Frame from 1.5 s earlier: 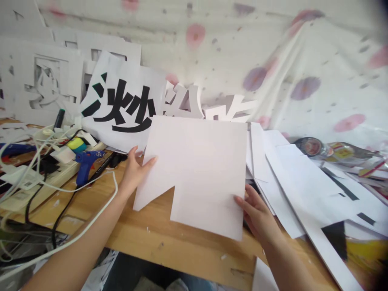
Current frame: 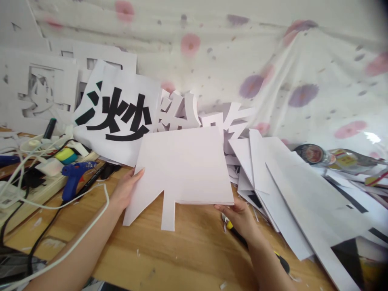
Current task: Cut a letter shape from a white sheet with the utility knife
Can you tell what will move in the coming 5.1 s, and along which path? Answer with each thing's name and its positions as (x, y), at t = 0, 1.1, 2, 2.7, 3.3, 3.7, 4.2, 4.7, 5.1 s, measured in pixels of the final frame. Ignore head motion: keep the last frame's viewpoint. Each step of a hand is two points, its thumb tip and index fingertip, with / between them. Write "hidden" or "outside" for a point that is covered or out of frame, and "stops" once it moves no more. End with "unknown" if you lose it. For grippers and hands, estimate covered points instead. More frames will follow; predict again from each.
large white foam sheet: (181, 168) (179, 168) (179, 165) (169, 145) (182, 167) (195, 156) (176, 166) (172, 161) (176, 165)
yellow and black utility knife: (242, 239) (242, 239) (242, 239) (242, 239) (242, 239) (242, 239) (242, 239) (247, 240) (236, 219)
rectangular white foam offcut: (205, 204) (204, 203) (204, 201) (207, 193) stops
left hand: (146, 171)/(146, 168) (146, 171)/(145, 168) (145, 170)/(144, 167) (134, 166)/(135, 163) (147, 172)/(148, 170) (169, 198)/(174, 193) (177, 184)/(178, 187) (163, 176)/(169, 182) (167, 180)/(171, 188)
right hand: (214, 206)/(211, 202) (216, 203)/(214, 202) (214, 202)/(212, 202) (241, 188)/(251, 175) (222, 191)/(220, 185) (231, 189)/(234, 178) (222, 192)/(218, 181) (239, 239)/(242, 226) (245, 217)/(229, 203)

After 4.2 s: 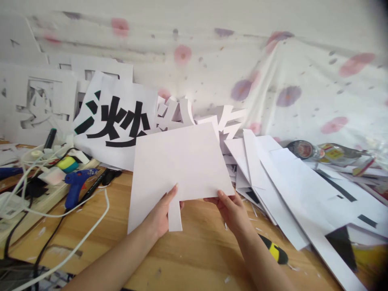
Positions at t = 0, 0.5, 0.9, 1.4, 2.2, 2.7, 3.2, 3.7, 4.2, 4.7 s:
large white foam sheet: (176, 167) (171, 163) (175, 167) (175, 170) (177, 173) (176, 173) (181, 173) stops
yellow and black utility knife: (267, 246) (247, 235) (234, 212) (222, 192) (219, 194) (216, 195) (218, 197) (212, 197) (200, 200) (199, 201)
left hand: (177, 185)/(179, 188) (163, 178)/(170, 184) (168, 181)/(172, 189) (167, 186)/(171, 197) (169, 187)/(174, 197) (169, 187)/(174, 198) (170, 188)/(175, 197) (171, 189)/(176, 199) (171, 189)/(177, 199) (172, 189)/(176, 194)
right hand: (220, 189)/(216, 180) (240, 235)/(241, 222) (242, 210)/(227, 200) (222, 189)/(218, 190) (218, 192)/(214, 193) (213, 193)/(210, 197) (217, 197)/(212, 197) (208, 199)/(205, 200) (197, 200)/(198, 204) (195, 201)/(196, 206)

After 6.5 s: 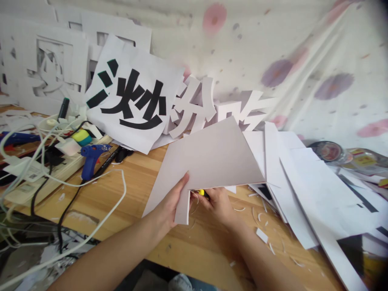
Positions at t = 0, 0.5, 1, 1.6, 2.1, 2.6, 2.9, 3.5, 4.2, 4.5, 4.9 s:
large white foam sheet: (204, 160) (202, 158) (202, 164) (193, 190) (185, 203) (181, 203) (175, 207) (173, 209) (156, 209) (160, 212) (167, 216)
yellow and black utility knife: (203, 193) (208, 195) (269, 195) (263, 190) (251, 193) (244, 186) (234, 190) (224, 199) (228, 183) (228, 185) (242, 179)
left hand: (189, 174)/(198, 178) (186, 172)/(194, 177) (189, 177)/(193, 186) (261, 268)/outside (256, 172)/(258, 164) (222, 138)/(206, 148) (218, 139)/(204, 151) (214, 144)/(204, 154) (191, 157)/(188, 161) (194, 151)/(190, 156) (203, 150)/(196, 157)
right hand: (194, 193)/(193, 192) (204, 196)/(203, 190) (264, 189)/(270, 180) (262, 173)/(260, 174) (250, 179)/(246, 177) (240, 182)/(245, 172) (225, 190)/(224, 182) (220, 198)/(218, 195) (224, 185)/(230, 175) (225, 192)/(230, 180) (236, 185)/(242, 174)

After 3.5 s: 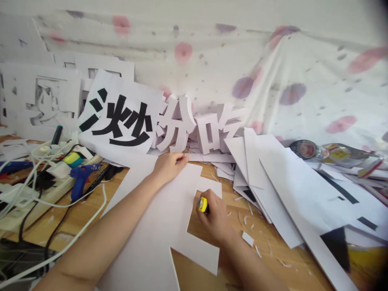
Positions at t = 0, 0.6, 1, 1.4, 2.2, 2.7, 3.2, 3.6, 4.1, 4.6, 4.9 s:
large white foam sheet: (155, 220) (144, 223) (146, 225) (148, 226) (145, 233) (148, 233) (148, 231) (148, 230) (149, 229) (145, 226) (144, 227)
yellow and black utility knife: (204, 205) (214, 190) (214, 192) (220, 185) (190, 224) (193, 213) (194, 213) (195, 206) (199, 195) (209, 186) (211, 188)
left hand: (189, 156)/(185, 165) (176, 168)/(174, 173) (176, 163)/(174, 168) (179, 162)/(176, 168) (183, 165)/(176, 169) (185, 167)/(178, 170) (185, 167)/(179, 171) (186, 167)/(179, 171) (187, 168)/(181, 173) (178, 172)/(174, 177) (179, 171)/(174, 175)
right hand: (201, 205)/(198, 202) (210, 192)/(216, 182) (212, 199)/(216, 187) (215, 191)/(220, 180) (187, 221)/(185, 221) (190, 211)/(191, 213) (189, 210)/(190, 212) (191, 204)/(193, 205) (194, 196)/(195, 195) (207, 191)/(209, 183) (211, 194)/(212, 186)

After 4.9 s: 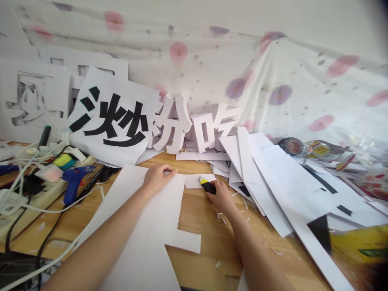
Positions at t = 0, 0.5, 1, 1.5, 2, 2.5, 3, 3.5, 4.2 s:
yellow and black utility knife: (208, 186) (189, 203) (192, 200) (194, 198) (194, 196) (194, 197) (195, 192) (197, 187) (202, 175)
right hand: (208, 191)/(209, 184) (187, 208)/(186, 203) (188, 202)/(189, 200) (187, 197)/(189, 196) (187, 197)/(189, 196) (187, 197)/(188, 196) (187, 193)/(189, 193) (190, 188)/(192, 189) (195, 177)/(199, 178)

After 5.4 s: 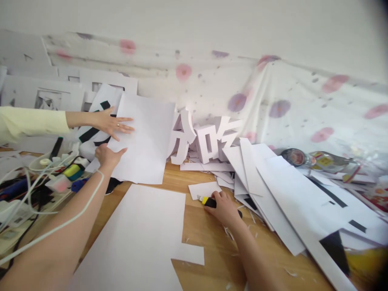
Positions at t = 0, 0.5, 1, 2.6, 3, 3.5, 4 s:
paper printed with black 战 character: (138, 139) (138, 141) (171, 121) (276, 182) stops
left hand: (126, 148)/(112, 147) (122, 151)/(116, 149) (211, 130)/(198, 113) (176, 185)/(172, 178) (172, 192)/(174, 183) (174, 194)/(176, 189) (174, 193)/(176, 189)
right hand: (207, 206)/(212, 198) (207, 204)/(214, 187) (210, 189)/(211, 175) (270, 216)/(275, 229) (224, 206)/(226, 207) (209, 207)/(209, 199) (241, 218)/(233, 199)

